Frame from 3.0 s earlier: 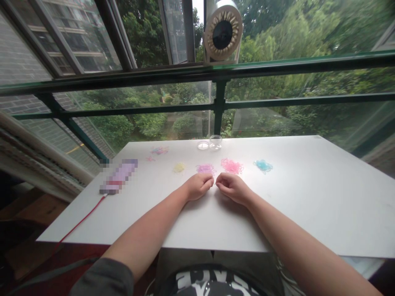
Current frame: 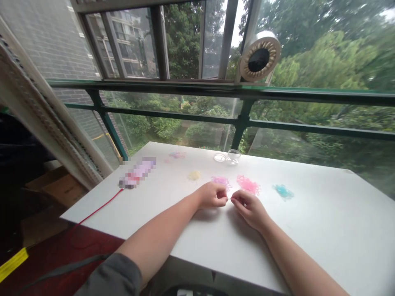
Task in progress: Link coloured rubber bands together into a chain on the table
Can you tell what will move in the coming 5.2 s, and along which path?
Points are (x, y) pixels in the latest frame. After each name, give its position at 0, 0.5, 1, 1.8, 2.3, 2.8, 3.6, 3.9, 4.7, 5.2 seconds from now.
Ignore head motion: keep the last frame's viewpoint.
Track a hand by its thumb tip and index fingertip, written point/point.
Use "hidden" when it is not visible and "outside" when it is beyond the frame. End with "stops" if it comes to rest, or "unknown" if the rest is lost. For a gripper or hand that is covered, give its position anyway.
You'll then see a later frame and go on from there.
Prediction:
teal rubber band: (229, 199) (282, 188) (294, 187) hidden hidden hidden hidden hidden hidden hidden
left hand: (227, 201)/(225, 202) (223, 194)/(222, 196) (216, 183)/(215, 186) (185, 164)/(172, 154) (186, 155)/(180, 148) (180, 153)/(180, 155) (197, 196)/(194, 203) (245, 220)/(238, 220) (218, 199)/(222, 193) (166, 175)/(166, 165)
right hand: (234, 201)/(233, 203) (281, 189)/(278, 188) (299, 190)/(294, 186) (248, 199)/(243, 201) (246, 200)/(242, 203) (248, 200)/(243, 202) (252, 197)/(246, 196) (254, 197)/(248, 196) (254, 197)/(247, 195) (247, 200)/(243, 202)

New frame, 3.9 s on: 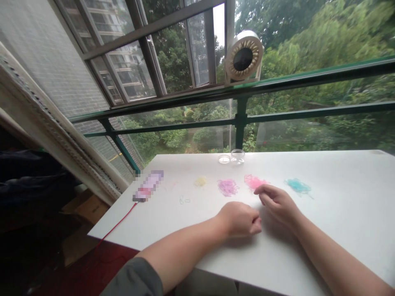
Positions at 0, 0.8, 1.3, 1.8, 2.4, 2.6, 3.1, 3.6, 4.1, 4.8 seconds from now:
left hand: (257, 221)/(250, 222) (224, 203)/(228, 196) (173, 184)/(173, 174) (173, 187)/(174, 188) (162, 196)/(167, 193) (156, 204)/(166, 195) (157, 206)/(160, 205) (172, 193)/(174, 192) (168, 205)/(169, 204) (179, 194)/(181, 192)
right hand: (262, 195)/(256, 195) (263, 196)/(256, 195) (256, 200)/(252, 202) stops

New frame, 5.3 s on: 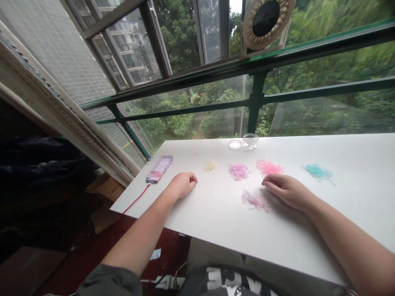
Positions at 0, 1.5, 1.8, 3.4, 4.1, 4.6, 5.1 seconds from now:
left hand: (195, 184)/(197, 184) (206, 186)/(207, 188) (217, 187)/(219, 189) (196, 154)/(195, 151) (202, 157)/(202, 158) (238, 192)/(238, 192) (227, 183)/(229, 181)

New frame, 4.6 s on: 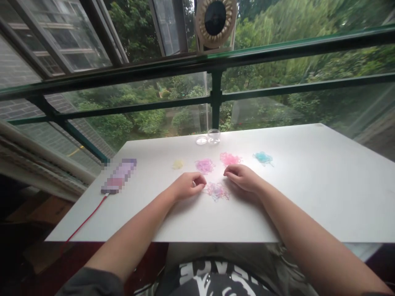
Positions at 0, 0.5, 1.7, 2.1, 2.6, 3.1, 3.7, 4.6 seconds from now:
left hand: (204, 187)/(205, 187) (194, 181)/(196, 178) (203, 189)/(204, 190) (208, 185)/(208, 187) (217, 180)/(216, 181) (215, 181)/(215, 179) (214, 182)/(216, 182) (215, 184)/(216, 185)
right hand: (227, 175)/(225, 178) (229, 177)/(226, 179) (221, 188)/(215, 190) (223, 181)/(218, 181) (222, 180)/(222, 181) (223, 180)/(223, 181) stops

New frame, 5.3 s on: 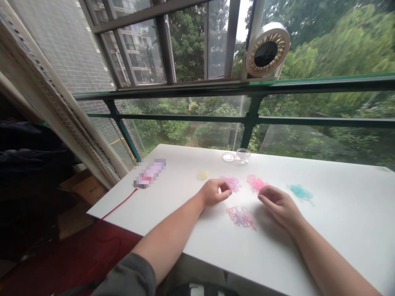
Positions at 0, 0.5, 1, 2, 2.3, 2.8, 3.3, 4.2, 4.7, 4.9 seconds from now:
teal rubber band: (257, 197) (244, 201) (242, 200) (307, 184) hidden hidden hidden hidden hidden hidden
small pale rubber band: hidden hidden hidden hidden hidden hidden (252, 212) (243, 205) (238, 200) (240, 200)
left hand: (230, 194)/(231, 195) (237, 200)/(238, 202) (238, 201)/(238, 202) (231, 200)/(230, 200) (229, 199)/(229, 201) (230, 200)/(230, 202) (232, 201)/(231, 203) (241, 205)/(241, 206) (237, 197)/(235, 200) (238, 199)/(237, 202)
right hand: (257, 197)/(259, 197) (246, 203)/(246, 202) (247, 202)/(246, 203) (311, 187)/(305, 183) (260, 213)/(257, 211) (258, 215)/(256, 216) (259, 215)/(255, 215) (249, 208)/(248, 210) (243, 206)/(243, 204) (245, 205)/(245, 209)

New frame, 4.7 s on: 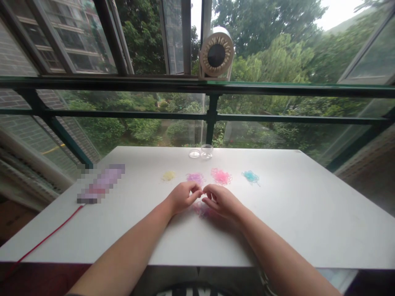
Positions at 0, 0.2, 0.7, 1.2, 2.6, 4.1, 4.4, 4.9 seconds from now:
right hand: (207, 200)/(207, 198) (208, 198)/(209, 202) (209, 199)/(211, 204) (212, 196)/(214, 201) (213, 194)/(213, 198) (211, 195)/(209, 197) (214, 194)/(212, 195) (212, 192)/(210, 195)

